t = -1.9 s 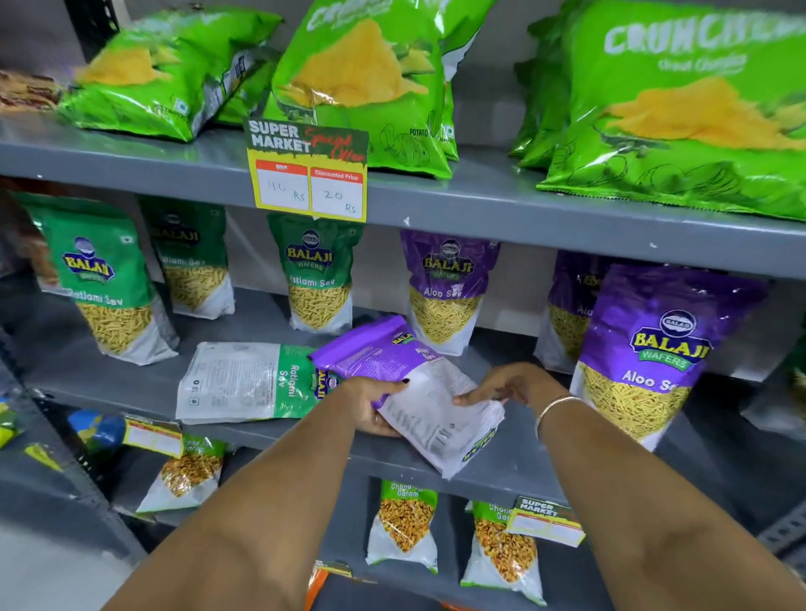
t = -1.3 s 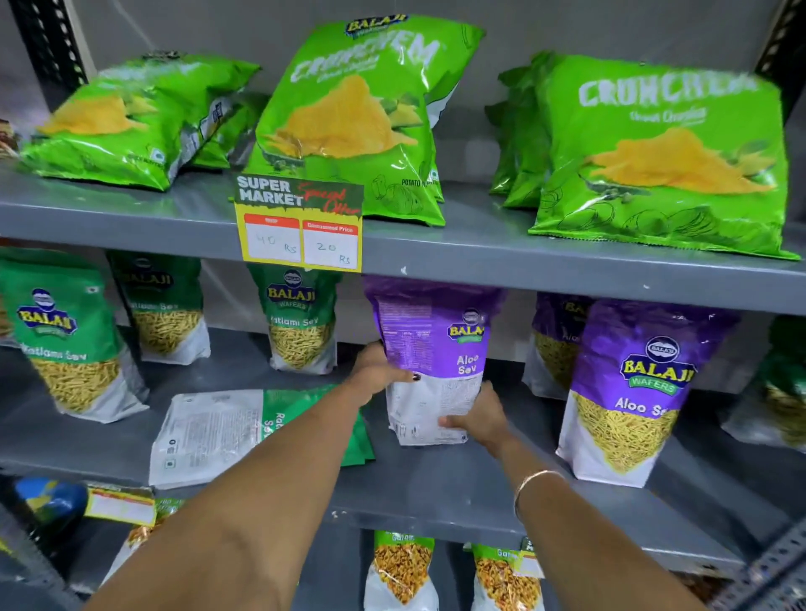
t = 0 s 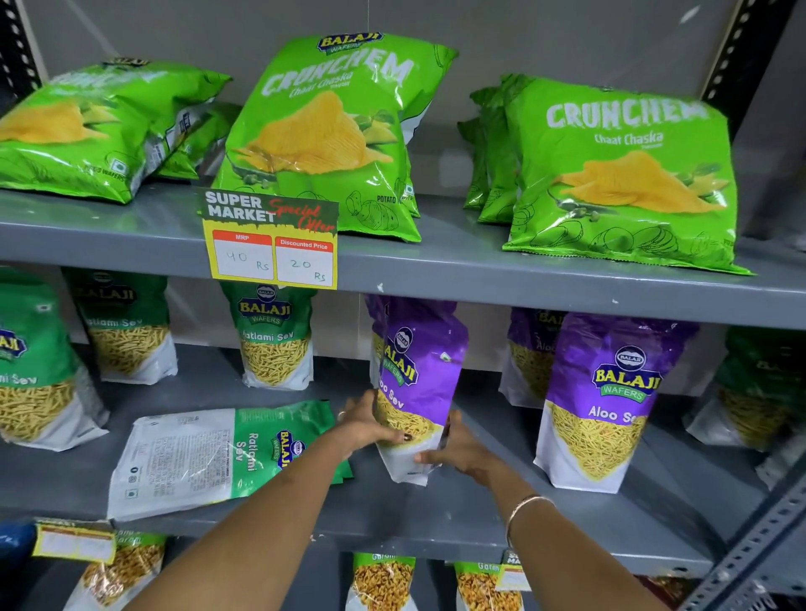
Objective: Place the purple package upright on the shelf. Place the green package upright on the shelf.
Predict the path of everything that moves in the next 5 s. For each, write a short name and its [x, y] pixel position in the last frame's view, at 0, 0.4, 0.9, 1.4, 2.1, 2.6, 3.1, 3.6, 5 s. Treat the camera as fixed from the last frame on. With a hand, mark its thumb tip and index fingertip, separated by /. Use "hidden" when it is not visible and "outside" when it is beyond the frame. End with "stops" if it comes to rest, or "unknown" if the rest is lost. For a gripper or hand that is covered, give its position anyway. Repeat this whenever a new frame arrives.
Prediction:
green Ratlami Sev pouch: [227, 459] [227, 459] [227, 459] [180, 459] [195, 406] [195, 360] [195, 373] [204, 374] [231, 370]
left hand: [405, 438]/[379, 395] [391, 436]/[370, 404] [342, 414]/[325, 393] [216, 421]/[216, 404] [203, 417]/[223, 397] [211, 409]/[206, 370] [179, 414]/[191, 400] [208, 437]/[215, 389] [145, 440]/[144, 440]
right hand: [414, 467]/[431, 425] [430, 448]/[429, 416] [425, 445]/[435, 440] [261, 463]/[270, 488] [256, 364]/[313, 386] [230, 366]/[277, 353] [249, 397]/[249, 406] [185, 453]/[254, 410] [238, 470]/[257, 475]

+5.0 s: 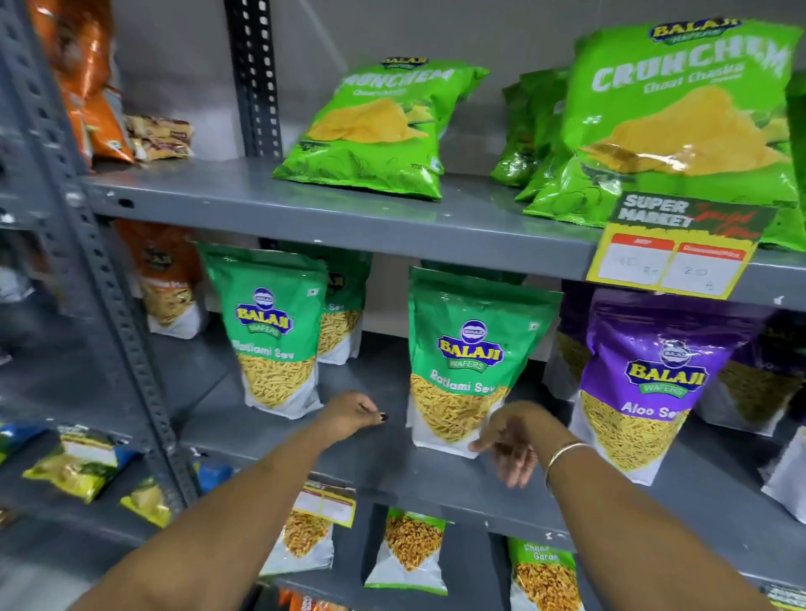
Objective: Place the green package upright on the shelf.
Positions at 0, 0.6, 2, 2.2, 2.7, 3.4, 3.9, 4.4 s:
green Ratlami Sev pouch: [469, 362] [469, 362] [469, 362] [469, 362] [469, 362] [459, 386] [460, 393] [464, 395]
green Ratlami Sev pouch: [270, 330] [278, 330] [259, 359] [264, 361] [249, 363] stops
left hand: [383, 421]/[376, 420] [260, 385]/[252, 367] [237, 415]/[237, 388] [229, 429]/[229, 403] [360, 440]/[352, 422] [433, 456]/[408, 430] [433, 468]/[406, 438] [435, 470]/[416, 438]
right hand: [476, 460]/[503, 468] [273, 383]/[286, 372] [246, 411]/[284, 390] [263, 418]/[314, 402] [456, 453]/[483, 446] [468, 455]/[486, 425] [470, 464]/[496, 425] [478, 469]/[493, 431]

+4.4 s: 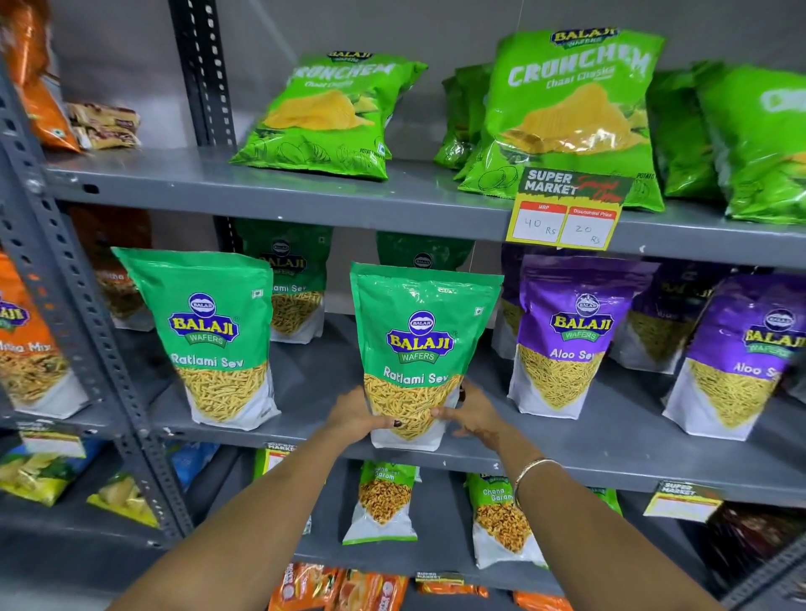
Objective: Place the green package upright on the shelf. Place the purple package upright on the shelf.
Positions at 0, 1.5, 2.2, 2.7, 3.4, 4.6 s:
purple Aloo Sev pouch: [570, 336] [571, 341] [590, 373] stops
green Ratlami Sev pouch: [418, 355] [392, 356] stops
purple Aloo Sev pouch: [739, 358] [739, 358] [739, 358] [739, 358] [739, 358] [782, 389]
left hand: [396, 420]/[378, 397] [554, 400]/[539, 380] [585, 440]/[539, 409] [572, 452]/[536, 441] [740, 420]/[659, 390] [746, 450]/[697, 424]
right hand: [432, 414]/[445, 384] [578, 401]/[573, 377] [595, 433]/[594, 407] [610, 435]/[617, 408] [779, 432]/[772, 398] [804, 456]/outside

